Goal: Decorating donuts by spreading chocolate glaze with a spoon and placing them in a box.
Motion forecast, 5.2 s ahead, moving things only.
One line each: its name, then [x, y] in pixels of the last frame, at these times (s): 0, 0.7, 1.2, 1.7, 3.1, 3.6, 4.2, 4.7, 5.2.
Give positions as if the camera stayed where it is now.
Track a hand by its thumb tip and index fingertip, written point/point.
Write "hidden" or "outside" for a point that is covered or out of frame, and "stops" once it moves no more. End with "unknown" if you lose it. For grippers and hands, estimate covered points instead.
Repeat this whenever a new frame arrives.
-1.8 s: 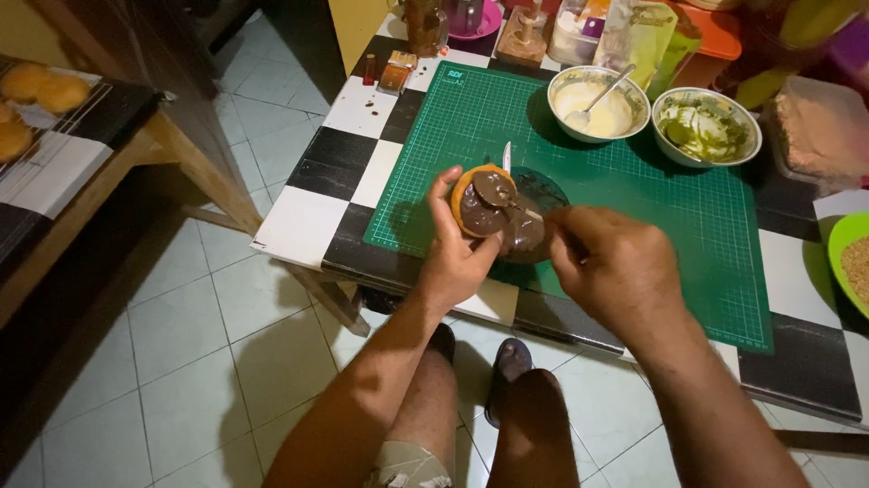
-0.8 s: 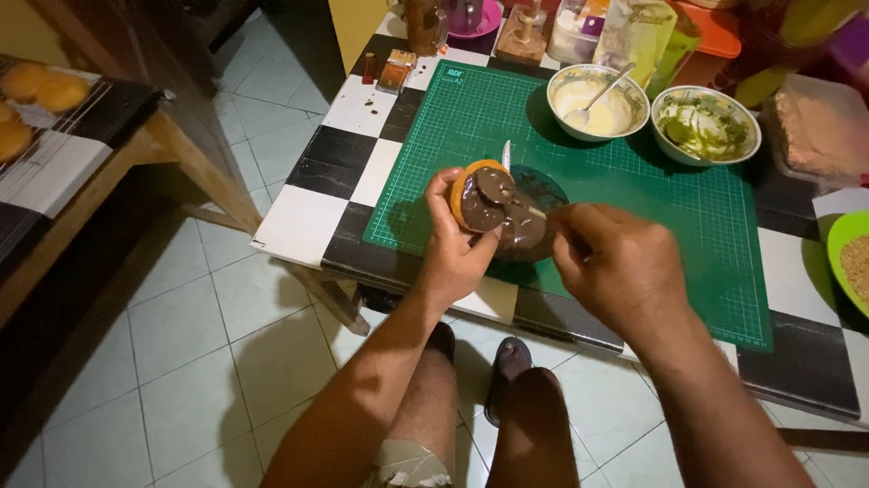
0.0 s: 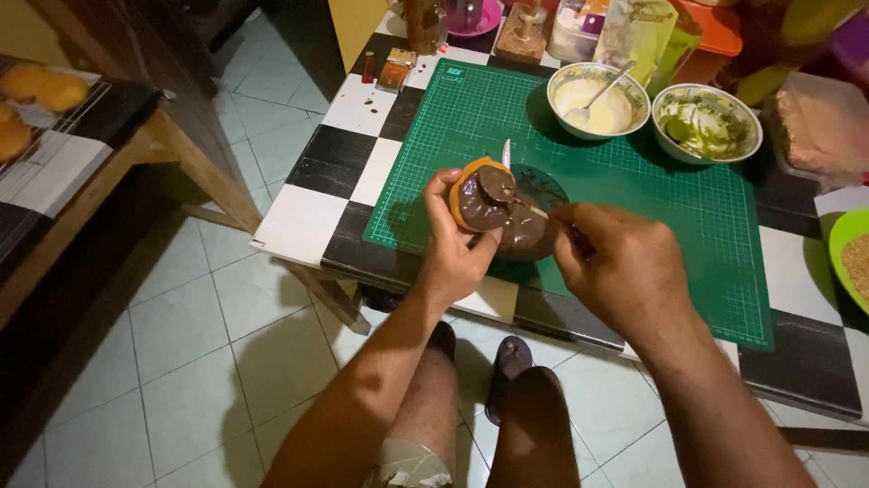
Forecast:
chocolate-glazed donut: [482, 195] [481, 201] [481, 198] [476, 195] [478, 200] [478, 200] [478, 198] [471, 197] [478, 217]
chocolate-coated metal spoon: [527, 206] [527, 210] [532, 207] [536, 221] [522, 211] [520, 213] [524, 209] [539, 207] [548, 235]
left hand: [502, 235]/[459, 174] [499, 234]/[453, 186] [506, 233]/[454, 165] [503, 231]/[443, 166] [496, 235]/[455, 177] [493, 234]/[454, 176] [493, 232]/[453, 176] [499, 228]/[438, 170] [502, 254]/[452, 188]
right hand: [559, 227]/[555, 227] [558, 232]/[556, 232] [563, 234]/[560, 231] [567, 241]/[564, 242] [557, 235]/[553, 235] [555, 235]/[550, 235] [558, 234]/[555, 231] [573, 230]/[567, 226] [568, 244]/[567, 237]

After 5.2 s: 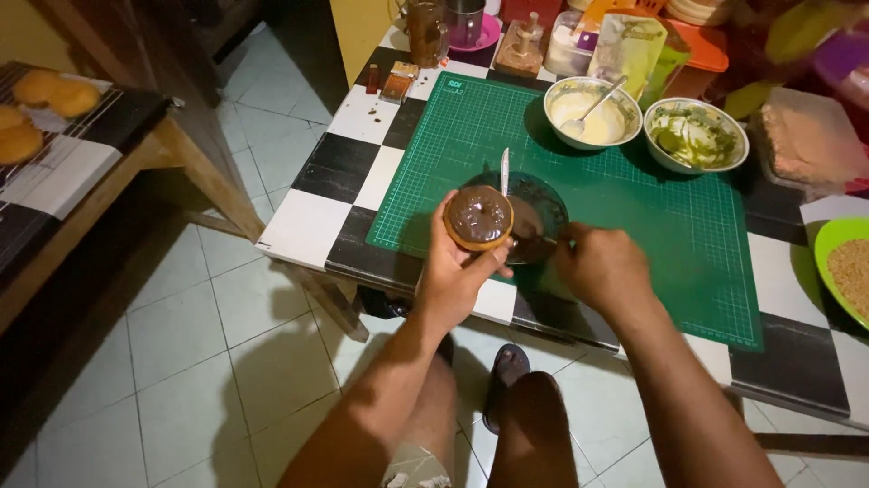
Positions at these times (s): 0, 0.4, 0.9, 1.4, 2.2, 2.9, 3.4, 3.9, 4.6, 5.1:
chocolate-glazed donut: [479, 218] [505, 244] [557, 326] [577, 376] [622, 176] outside outside outside hidden hidden
left hand: [501, 253]/[454, 191] [518, 292]/[482, 215] [553, 381]/[528, 290] [552, 415]/[542, 336] [604, 202]/[596, 148] outside outside outside unknown
right hand: [564, 246]/[564, 241] [565, 288]/[569, 245] [555, 374]/[592, 313] [572, 428]/[610, 354] [617, 221]/[647, 158] outside outside outside unknown

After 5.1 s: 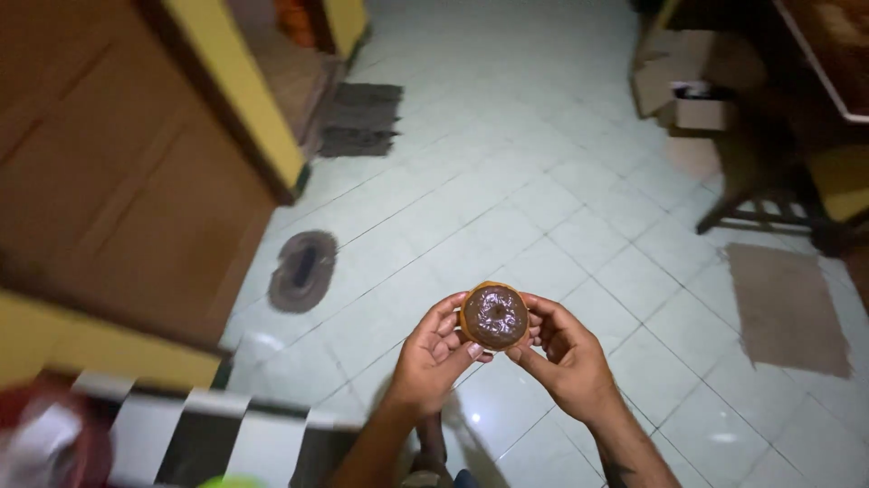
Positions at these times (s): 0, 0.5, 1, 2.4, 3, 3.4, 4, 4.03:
chocolate-glazed donut: [494, 316] [668, 88] [754, 35] outside outside outside stops
left hand: [479, 347]/[469, 299] [666, 60]/[672, 39] outside outside outside outside stops
right hand: [508, 349]/[513, 301] [684, 73]/[702, 50] outside outside outside outside outside outside

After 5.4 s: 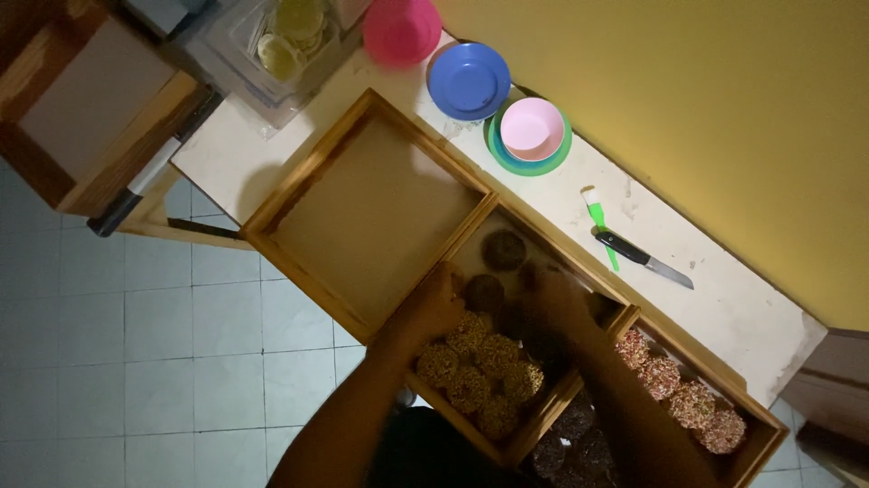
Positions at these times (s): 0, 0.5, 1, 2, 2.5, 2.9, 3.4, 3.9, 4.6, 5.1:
chocolate-glazed donut: [504, 249] [504, 249] [504, 249] [504, 249] [504, 249] [502, 251] [485, 272] [481, 285] [479, 294] [477, 296]
chocolate-glazed donut: [483, 293] [483, 292] [489, 273] [383, 234] stops
left hand: [457, 299]/[458, 283] [464, 299]/[461, 274] [463, 285]/[457, 247] [348, 237]/[343, 219] [426, 253]/[416, 242] [479, 277]/[476, 250] [485, 292]/[474, 266] [461, 296]/[462, 270] [456, 298]/[461, 272] [383, 319]/[390, 288]
right hand: [503, 294]/[513, 280] [491, 304]/[498, 302] [510, 274]/[515, 251] [406, 222]/[408, 212] [539, 266]/[542, 246] [498, 264]/[520, 223] [498, 280]/[508, 253] [503, 279]/[501, 263] [494, 272]/[497, 258] [419, 239]/[400, 207]

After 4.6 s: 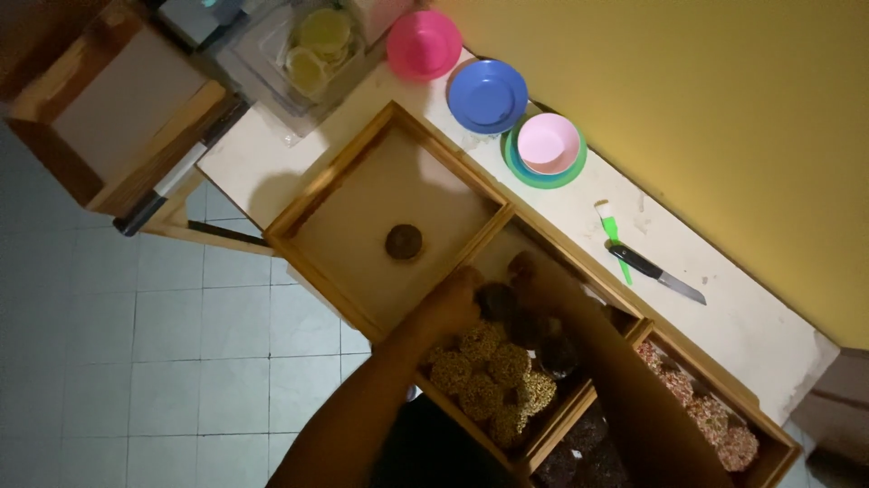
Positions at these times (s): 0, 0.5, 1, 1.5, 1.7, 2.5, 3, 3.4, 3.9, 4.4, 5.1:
chocolate-glazed donut: [403, 241] [403, 241] [400, 242] [471, 229] [523, 254] [509, 253] [510, 253] [504, 255] [502, 261] [495, 269] [488, 274]
left hand: [474, 304]/[479, 278] [407, 321]/[413, 291] [373, 325]/[371, 310] [413, 328]/[419, 301] [444, 330]/[454, 301] [461, 335]/[469, 309] [492, 321]/[493, 296] [485, 313]/[486, 299] [486, 313]/[491, 304] [493, 321]/[496, 314] [486, 325]/[490, 318]
right hand: [511, 280]/[513, 266] [438, 245]/[420, 214] [416, 251]/[384, 213] [461, 241]/[459, 182] [516, 278]/[523, 226] [526, 275]/[525, 239] [535, 275]/[537, 267] [524, 255]/[529, 253] [516, 266]/[518, 266] [492, 272]/[493, 257] [496, 264]/[485, 257]

